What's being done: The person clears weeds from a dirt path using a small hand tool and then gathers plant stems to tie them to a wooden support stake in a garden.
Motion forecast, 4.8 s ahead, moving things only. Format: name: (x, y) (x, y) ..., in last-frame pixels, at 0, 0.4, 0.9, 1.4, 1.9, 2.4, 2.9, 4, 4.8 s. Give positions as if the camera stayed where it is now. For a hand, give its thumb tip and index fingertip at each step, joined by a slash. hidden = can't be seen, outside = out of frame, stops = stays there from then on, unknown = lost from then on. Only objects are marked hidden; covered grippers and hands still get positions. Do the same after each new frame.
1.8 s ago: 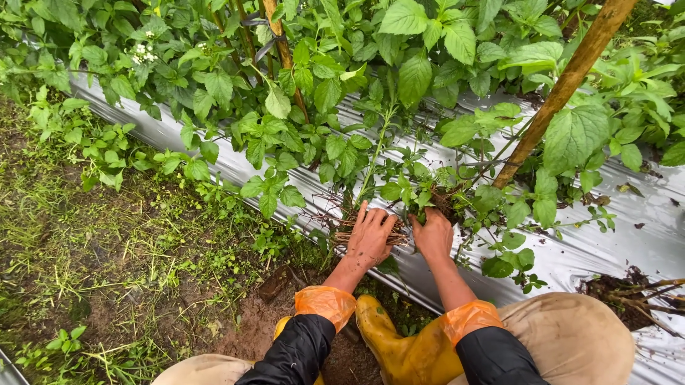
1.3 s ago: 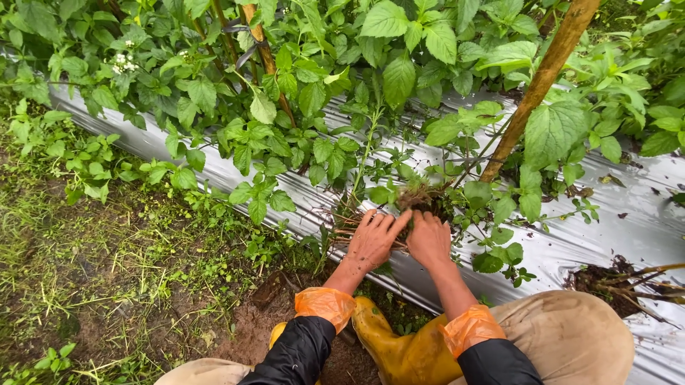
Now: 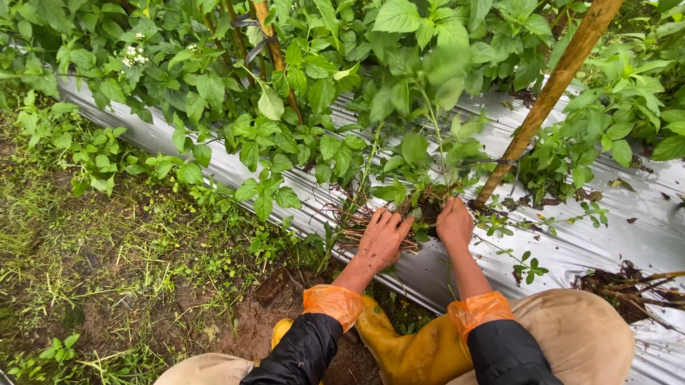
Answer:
bundle of dry stems and weeds: (372, 229) (375, 228) (374, 226) (367, 233) (336, 214) (380, 238) (385, 236) (370, 230) (367, 229)
left hand: (398, 248)/(411, 220) (401, 243)/(413, 222) (402, 229)/(409, 222) (378, 248)/(408, 229) (346, 216)/(347, 206) (400, 260)/(408, 244) (415, 246)/(409, 239) (397, 238)/(386, 228) (391, 238)/(382, 229)
right hand: (447, 197)/(444, 212) (456, 207)/(447, 220) (431, 211)/(426, 225) (398, 248)/(397, 248) (421, 216)/(422, 213) (475, 220)/(485, 220) (437, 228)/(441, 221) (443, 205)/(443, 197) (409, 194)/(421, 202)

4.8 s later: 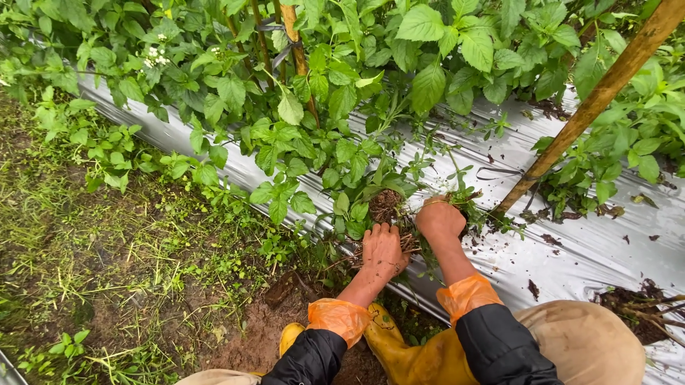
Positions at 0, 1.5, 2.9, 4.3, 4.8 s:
bundle of dry stems and weeds: (379, 235) (384, 238) (363, 241) (356, 246) (329, 250)
left hand: (404, 245)/(395, 236) (407, 247)/(407, 241) (371, 271)/(381, 238) (377, 265)/(369, 244) (357, 267)/(344, 247)
right hand: (424, 202)/(436, 210) (447, 221)/(450, 229) (384, 251)/(391, 257) (373, 244)/(378, 249) (377, 251)/(381, 245)

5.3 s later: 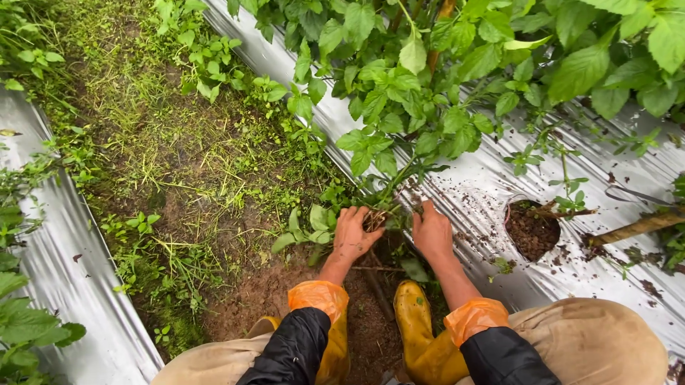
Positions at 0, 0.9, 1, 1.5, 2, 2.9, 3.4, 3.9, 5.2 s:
bundle of dry stems and weeds: (369, 219) (373, 212) (368, 216) (331, 217) (282, 200) (146, 328) outside (218, 333) (218, 333)
small hand hoe with wooden handle: (372, 280) (372, 280) (372, 280) (372, 280) (372, 280) (372, 280) (372, 280) (370, 268) (353, 266)
left hand: (382, 233)/(368, 214) (380, 217)/(369, 201) (378, 221)/(365, 218) (335, 221)/(326, 205) (298, 200)/(279, 183) (181, 293)/(170, 292) (235, 350)/(212, 356) (246, 284)/(235, 287) (327, 149)/(327, 157)
right hand: (417, 216)/(425, 204) (394, 207)/(397, 193) (391, 210)/(393, 183) (354, 218)/(355, 207) (308, 210)/(313, 201) (210, 268)/(212, 260) (267, 279)/(271, 273) (339, 263)/(344, 258) (345, 286)/(352, 288)

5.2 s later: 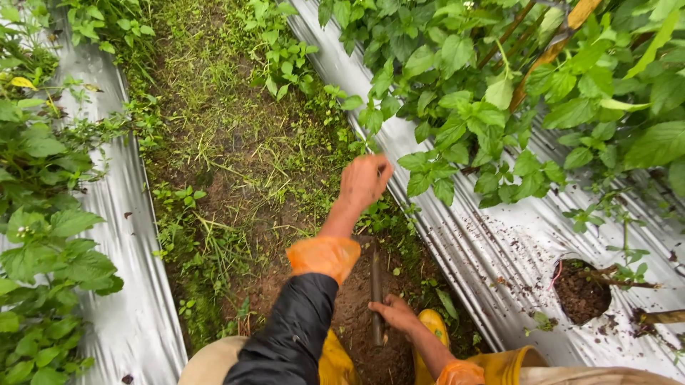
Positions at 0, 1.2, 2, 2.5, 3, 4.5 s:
small hand hoe with wooden handle: (377, 287) (420, 228) (411, 231) (402, 235) (399, 251) (390, 229)
left hand: (388, 167)/(385, 174) (393, 217)/(394, 193) (386, 222)/(384, 221) (381, 228)/(380, 232) (353, 245)/(347, 251) (356, 260)/(357, 260)
right hand: (371, 305)/(377, 308) (407, 273)/(421, 272) (405, 271)/(421, 265) (407, 273)/(417, 263) (401, 292)/(412, 284) (396, 262)/(409, 252)

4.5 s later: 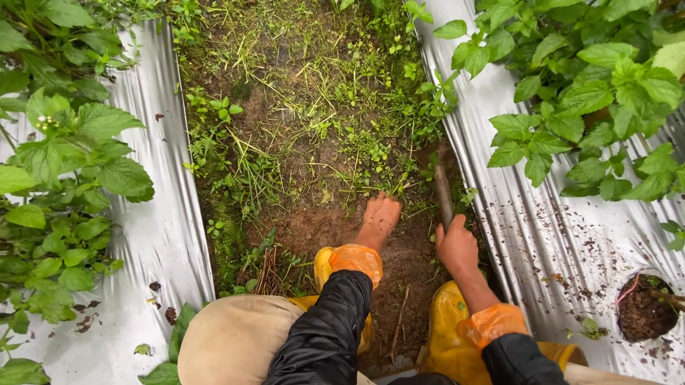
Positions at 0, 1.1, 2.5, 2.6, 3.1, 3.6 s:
small hand hoe with wooden handle: (442, 190) (446, 218) (437, 231) (427, 247) (433, 188) (429, 183)
left hand: (392, 213)/(392, 214) (389, 218)/(388, 219) (380, 213)/(379, 215) (381, 216)/(381, 212) (357, 213)/(357, 212) (360, 214)/(359, 213)
right hand: (440, 227)/(456, 219) (429, 256)/(440, 258) (418, 260)/(429, 266) (407, 282)/(416, 289) (419, 212)/(427, 220) (414, 212)/(423, 218)

